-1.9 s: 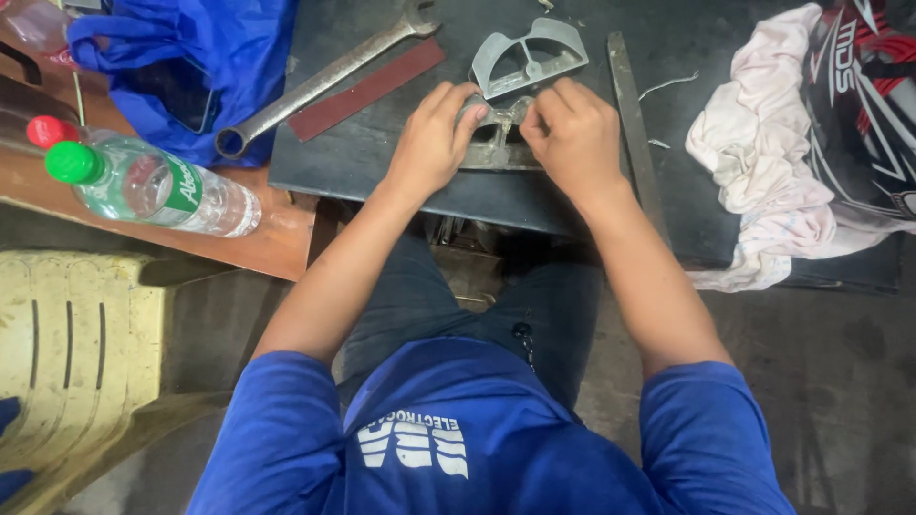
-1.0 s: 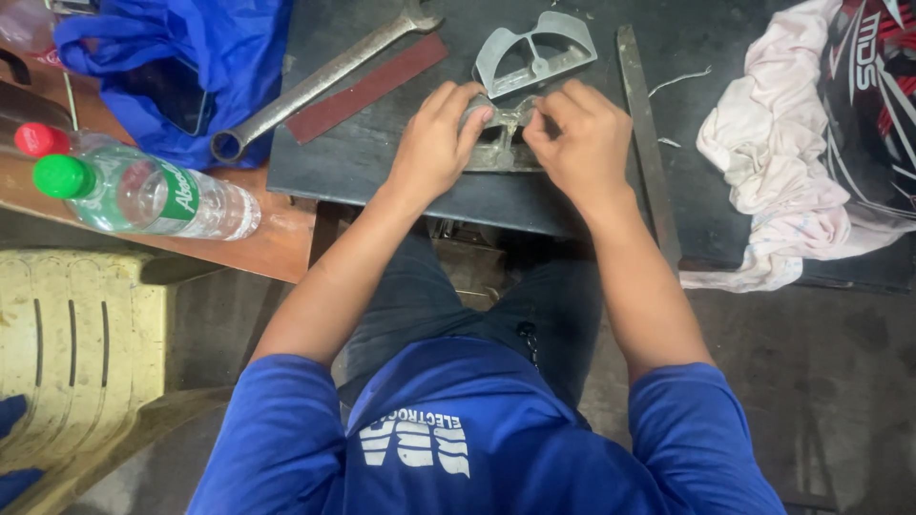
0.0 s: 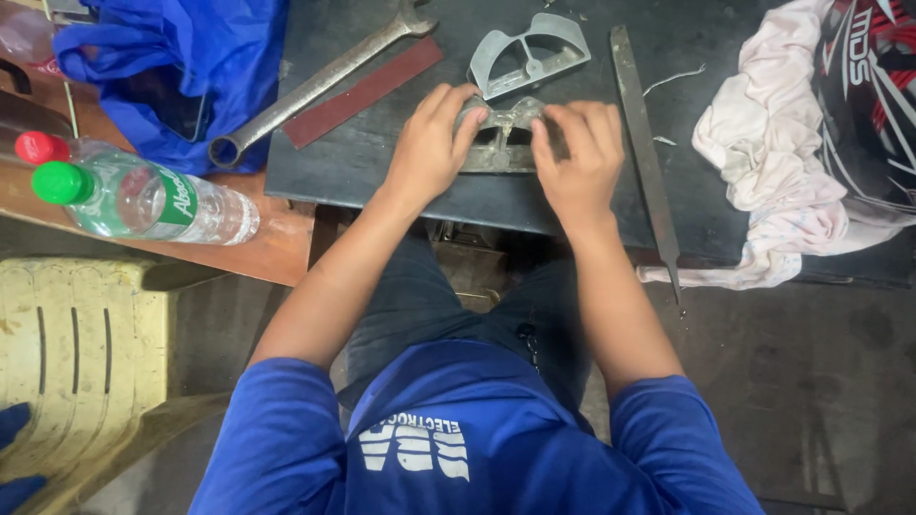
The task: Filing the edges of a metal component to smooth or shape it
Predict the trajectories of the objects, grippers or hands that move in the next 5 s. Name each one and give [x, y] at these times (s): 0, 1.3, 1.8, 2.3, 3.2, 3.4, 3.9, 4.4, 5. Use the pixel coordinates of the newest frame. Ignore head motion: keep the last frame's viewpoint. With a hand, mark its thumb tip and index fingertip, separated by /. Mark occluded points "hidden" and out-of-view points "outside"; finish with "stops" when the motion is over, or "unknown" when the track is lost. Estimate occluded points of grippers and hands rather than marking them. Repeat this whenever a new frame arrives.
arched metal bracket with white residue: [504, 137] [505, 142] [504, 145] [504, 139] [510, 141] [514, 143] [517, 150] stops
long white peeled strip: hidden [553, 129] [569, 151] [612, 207] [590, 202] stops
left hand: [482, 112]/[478, 92] [484, 115]/[479, 93] [485, 112]/[479, 91] [482, 104]/[476, 95] [485, 109]/[482, 99] [487, 114]/[485, 103] [493, 130]/[490, 111] [497, 135]/[495, 117] [500, 140]/[495, 122]
right hand: [537, 116]/[549, 111] [583, 138]/[579, 152] [596, 168]/[595, 184] [630, 214]/[627, 225] [629, 167]/[610, 153] [582, 143]/[577, 131] [572, 135]/[567, 152] [575, 162]/[572, 163] [576, 159]/[578, 165]

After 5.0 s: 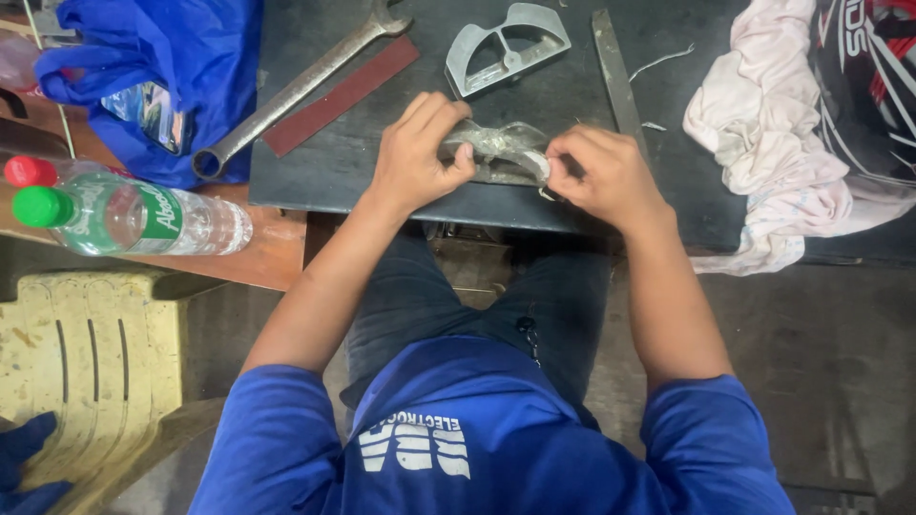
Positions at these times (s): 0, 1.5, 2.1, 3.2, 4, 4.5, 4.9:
right hand: [554, 152]/[556, 159] [561, 168]/[550, 176] [551, 179]/[550, 164] [576, 175]/[571, 185] [555, 171]/[559, 177] [554, 185]/[558, 187] [553, 158]/[561, 152]

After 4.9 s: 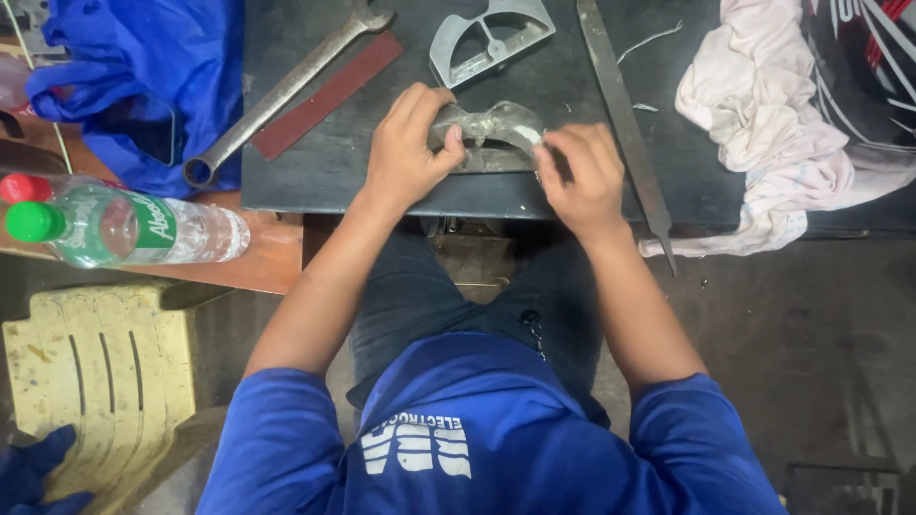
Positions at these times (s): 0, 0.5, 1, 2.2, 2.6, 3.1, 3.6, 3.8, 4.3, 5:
arched metal bracket with white residue: [484, 139] [483, 137] [480, 136] [478, 129] [479, 130] [475, 121] [479, 121] [478, 121] [474, 114] [471, 116]
short curled white peeled strip: hidden [535, 144] [541, 163] [572, 156] [563, 154] [572, 155] [563, 160] stops
left hand: [456, 125]/[451, 103] [458, 122]/[451, 97] [457, 120]/[450, 98] [445, 108]/[439, 93] [459, 123]/[449, 88] [466, 123]/[460, 85] [475, 131]/[470, 104] [466, 127]/[459, 100] [497, 151]/[457, 85] [486, 152]/[456, 87]
right hand: [540, 144]/[548, 138] [548, 151]/[551, 158] [545, 181]/[548, 189] [569, 164]/[579, 153] [561, 164]/[575, 166] [566, 162]/[583, 146] [569, 164]/[576, 163] [570, 158]/[599, 172] [585, 127]/[567, 110] [510, 81]/[497, 80]

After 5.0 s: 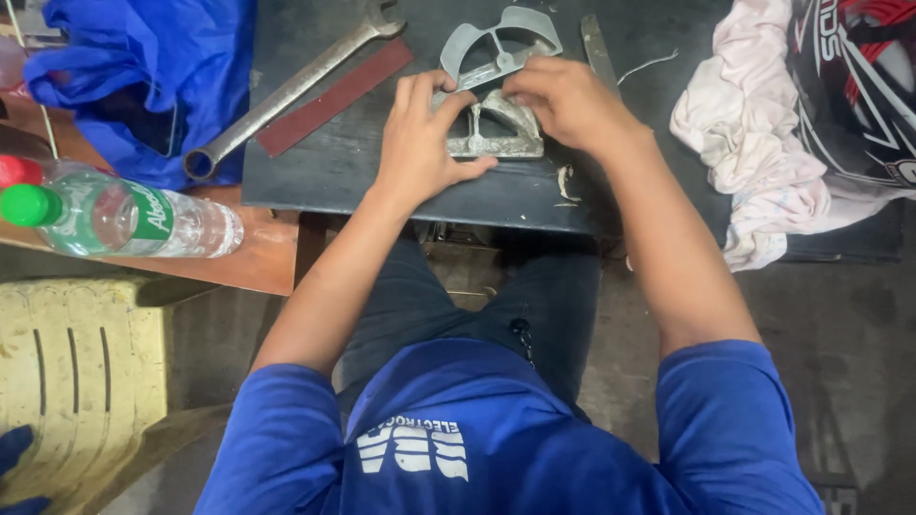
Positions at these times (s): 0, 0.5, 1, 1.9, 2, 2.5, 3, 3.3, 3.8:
right hand: [519, 97]/[507, 95] [517, 97]/[502, 92] [514, 100]/[507, 93] [514, 101]/[505, 91] [514, 100]/[507, 93] [517, 99]/[515, 98] [513, 91]/[501, 93] [511, 95]/[514, 90] [533, 97]/[525, 80]

